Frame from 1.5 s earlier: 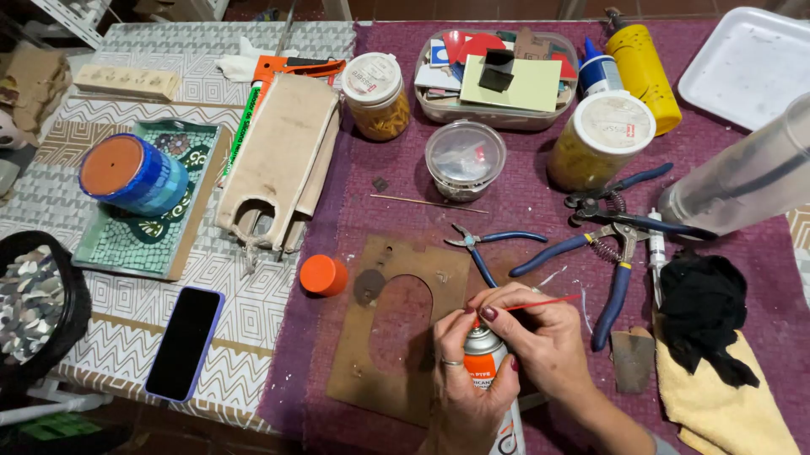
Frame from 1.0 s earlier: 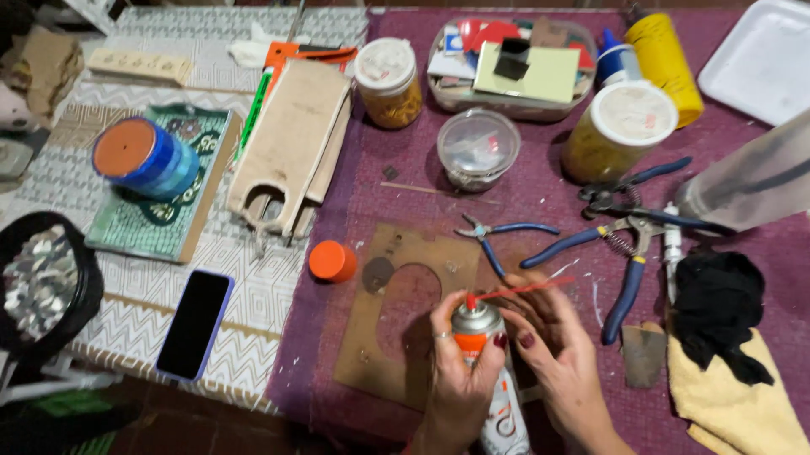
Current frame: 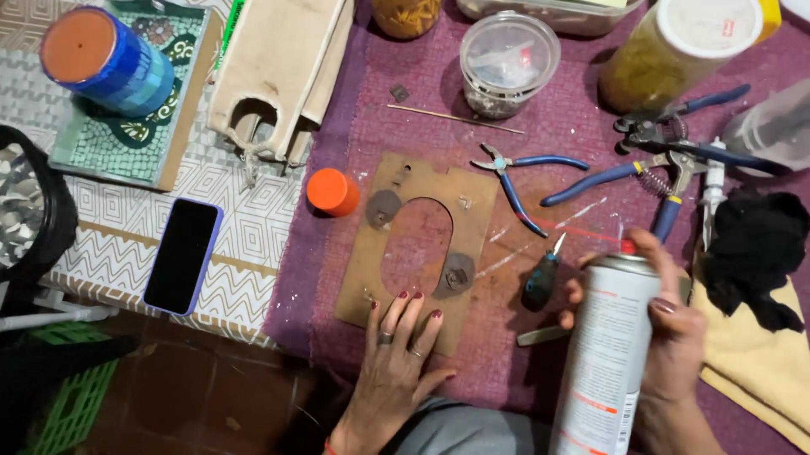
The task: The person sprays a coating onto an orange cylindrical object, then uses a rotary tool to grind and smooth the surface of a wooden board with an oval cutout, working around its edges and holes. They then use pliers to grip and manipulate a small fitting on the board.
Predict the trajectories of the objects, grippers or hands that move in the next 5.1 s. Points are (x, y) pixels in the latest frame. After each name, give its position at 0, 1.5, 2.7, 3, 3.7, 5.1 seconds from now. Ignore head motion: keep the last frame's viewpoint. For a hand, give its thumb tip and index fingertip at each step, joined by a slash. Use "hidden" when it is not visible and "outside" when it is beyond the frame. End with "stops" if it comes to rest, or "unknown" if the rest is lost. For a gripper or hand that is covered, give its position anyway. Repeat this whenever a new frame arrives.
silver aerosol spray can: (605, 360) (616, 361) (526, 302) (529, 304) (537, 299) (537, 295)
thin red spray straw: (580, 233) (542, 268) (402, 245) (404, 246) (410, 244) (417, 248)
wooden board with oval cutout: (416, 250) (404, 247) (335, 271) (335, 272) (332, 274) (328, 274)
left hand: (455, 371)/(439, 315) (390, 307)/(398, 302) (338, 341)/(314, 339) (340, 339)/(315, 339) (320, 340)/(318, 339) (322, 335)/(324, 332)
right hand: (658, 303)/(636, 231) (574, 372)/(624, 310) (483, 289)/(436, 212) (482, 291)/(440, 213) (487, 278)/(450, 207) (505, 298)/(456, 211)

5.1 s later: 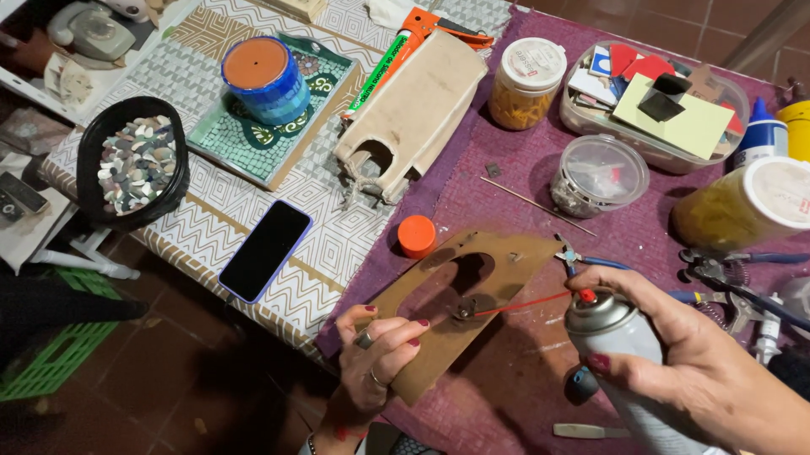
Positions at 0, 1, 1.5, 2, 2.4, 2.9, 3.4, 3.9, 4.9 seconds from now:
silver aerosol spray can: (637, 379) (624, 430) (630, 426) (704, 435) (671, 404) (579, 399) (612, 370) (522, 163) (495, 180)
thin red spray straw: (525, 305) (543, 361) (548, 359) (604, 316) (655, 277) (550, 297) hidden hidden (512, 287)
wooden board with oval cutout: (456, 300) (451, 311) (453, 310) (461, 331) (464, 326) (484, 342) stops
left hand: (419, 352)/(423, 350) (463, 347)/(457, 355) (468, 346)/(462, 355) (474, 379)/(475, 369) outside/(474, 379) (520, 314)/(537, 282) (416, 289)/(422, 270) (398, 262)/(398, 255) (485, 301)/(432, 233)
right hand: (601, 373)/(571, 285) (616, 435)/(592, 399) (612, 428)/(597, 396) (742, 396)/(709, 371) (680, 384)/(793, 285) (558, 372)/(619, 259) (595, 350)/(633, 241) (493, 170)/(598, 91) (526, 287)/(514, 266)

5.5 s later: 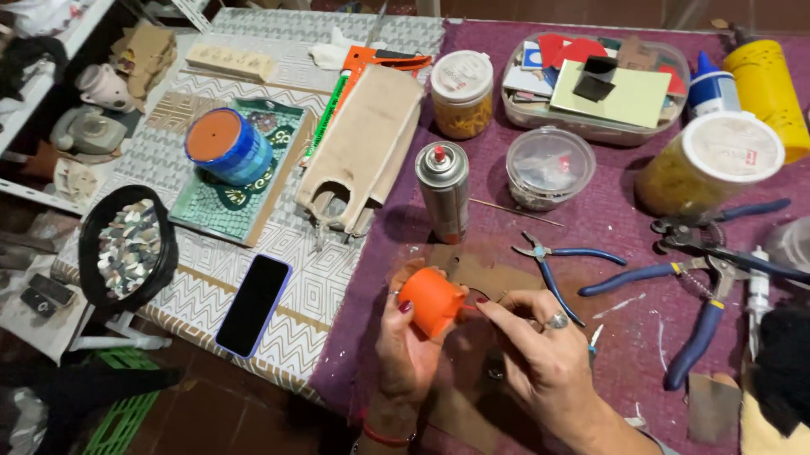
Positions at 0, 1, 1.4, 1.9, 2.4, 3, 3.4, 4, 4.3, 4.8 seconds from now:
thin red spray straw: (471, 307) (475, 316) (471, 323) (473, 324) (473, 324) (472, 325) (473, 326) (483, 330) stops
orange plastic cap: (430, 301) (433, 295) (443, 295) (446, 296) (447, 296) (445, 297) (446, 298) (451, 303) stops
left hand: (409, 304)/(423, 266) (445, 310)/(426, 271) (449, 305)/(446, 273) (450, 308)/(450, 276) (452, 309)/(450, 275) (450, 311)/(448, 276) (452, 312)/(449, 274) (473, 323)/(452, 275) (465, 317)/(462, 281) (470, 322)/(455, 278)
right hand: (502, 335)/(487, 305) (492, 349)/(481, 326) (489, 351)/(476, 332) (490, 350)/(477, 333) (491, 354)/(477, 333) (490, 355)/(476, 334) (491, 356)/(477, 333) (492, 347)/(486, 331) (491, 353)/(486, 339) (493, 349)/(488, 338)

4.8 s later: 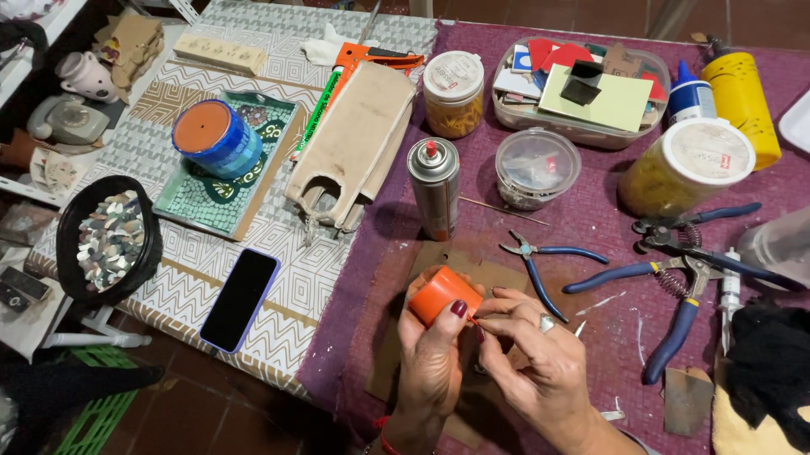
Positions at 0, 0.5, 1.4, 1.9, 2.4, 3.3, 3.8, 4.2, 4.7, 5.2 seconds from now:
thin red spray straw: (471, 321) (475, 321) hidden hidden (546, 291) (530, 274) (541, 279) (541, 280) (549, 283) (539, 285)
orange plastic cap: (443, 297) (442, 297) (440, 298) (449, 310) (475, 340) (481, 332) (480, 334) (477, 333) (472, 330) (469, 327)
left hand: (460, 312)/(445, 269) (465, 313)/(446, 270) (448, 309)/(440, 273) (463, 339)/(430, 277) (488, 353)/(466, 292) (513, 345)/(467, 298) (514, 340)/(489, 315) (512, 338)/(488, 315) (510, 333)/(487, 314) (505, 327)/(489, 311)
right hand: (482, 339)/(477, 328) (483, 339)/(481, 327) (484, 331)/(479, 317) (496, 321)/(485, 308) (589, 254)/(576, 250) (523, 283)/(512, 273) (526, 298)/(519, 288) (523, 297)/(518, 290) (520, 303)/(517, 292) (504, 314)/(508, 304)

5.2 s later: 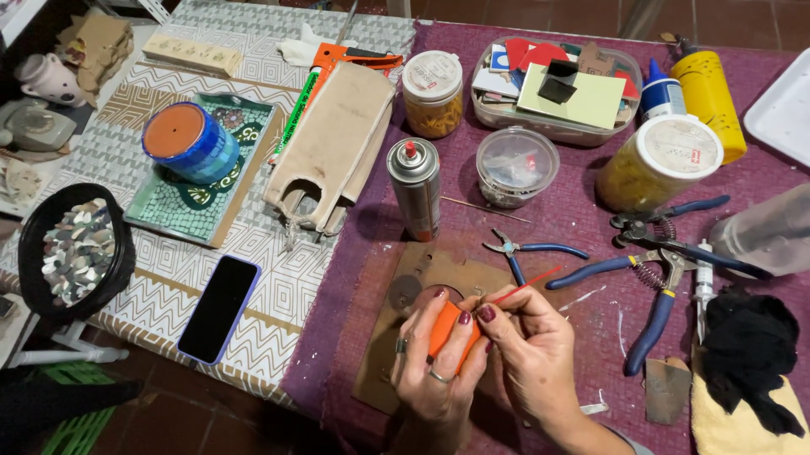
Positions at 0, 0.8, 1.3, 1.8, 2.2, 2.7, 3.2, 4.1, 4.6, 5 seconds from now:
silver aerosol spray can: (416, 191) (416, 191) (416, 191) (416, 191) (416, 191) (424, 187) (425, 182) (369, 169) (227, 45) (231, 52)
thin red spray straw: (519, 288) (496, 290) (487, 302) (459, 287) hidden hidden hidden hidden hidden hidden
orange plastic cap: (452, 334) (447, 338) (447, 339) (416, 321) (346, 101) (407, 130) (407, 133) (360, 109) outside (196, 1)
left hand: (488, 332)/(471, 317) (480, 339)/(463, 320) (481, 338)/(463, 323) (458, 346)/(412, 292) (401, 112)/(332, 62) (453, 132)/(404, 104) (428, 126)/(401, 110) (404, 172)/(367, 169) (247, 43)/(203, 29) (256, 60)/(199, 47)
right hand: (486, 319)/(489, 309) (493, 301)/(480, 291) (492, 304)/(468, 301) (503, 293)/(489, 249) (412, 220)/(450, 150) (401, 211)/(429, 160) (413, 216)/(480, 149) (416, 229)/(466, 146) (447, 269)/(452, 205) (476, 261)/(478, 207)

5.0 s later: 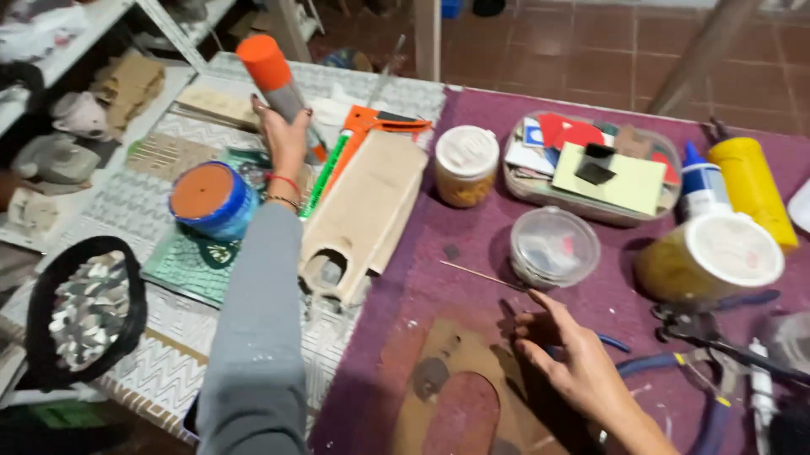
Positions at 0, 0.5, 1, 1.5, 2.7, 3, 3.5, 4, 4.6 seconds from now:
silver aerosol spray can: (289, 109) (349, 140) hidden hidden hidden hidden hidden hidden hidden
left hand: (311, 117)/(258, 101) (465, 369)/(471, 343) outside outside outside outside outside outside outside
right hand: (524, 358)/(529, 300) (559, 389)/(567, 348) (559, 397)/(585, 342) (559, 402)/(580, 353) outside/(568, 434) outside/(569, 439) outside/(569, 447) stops

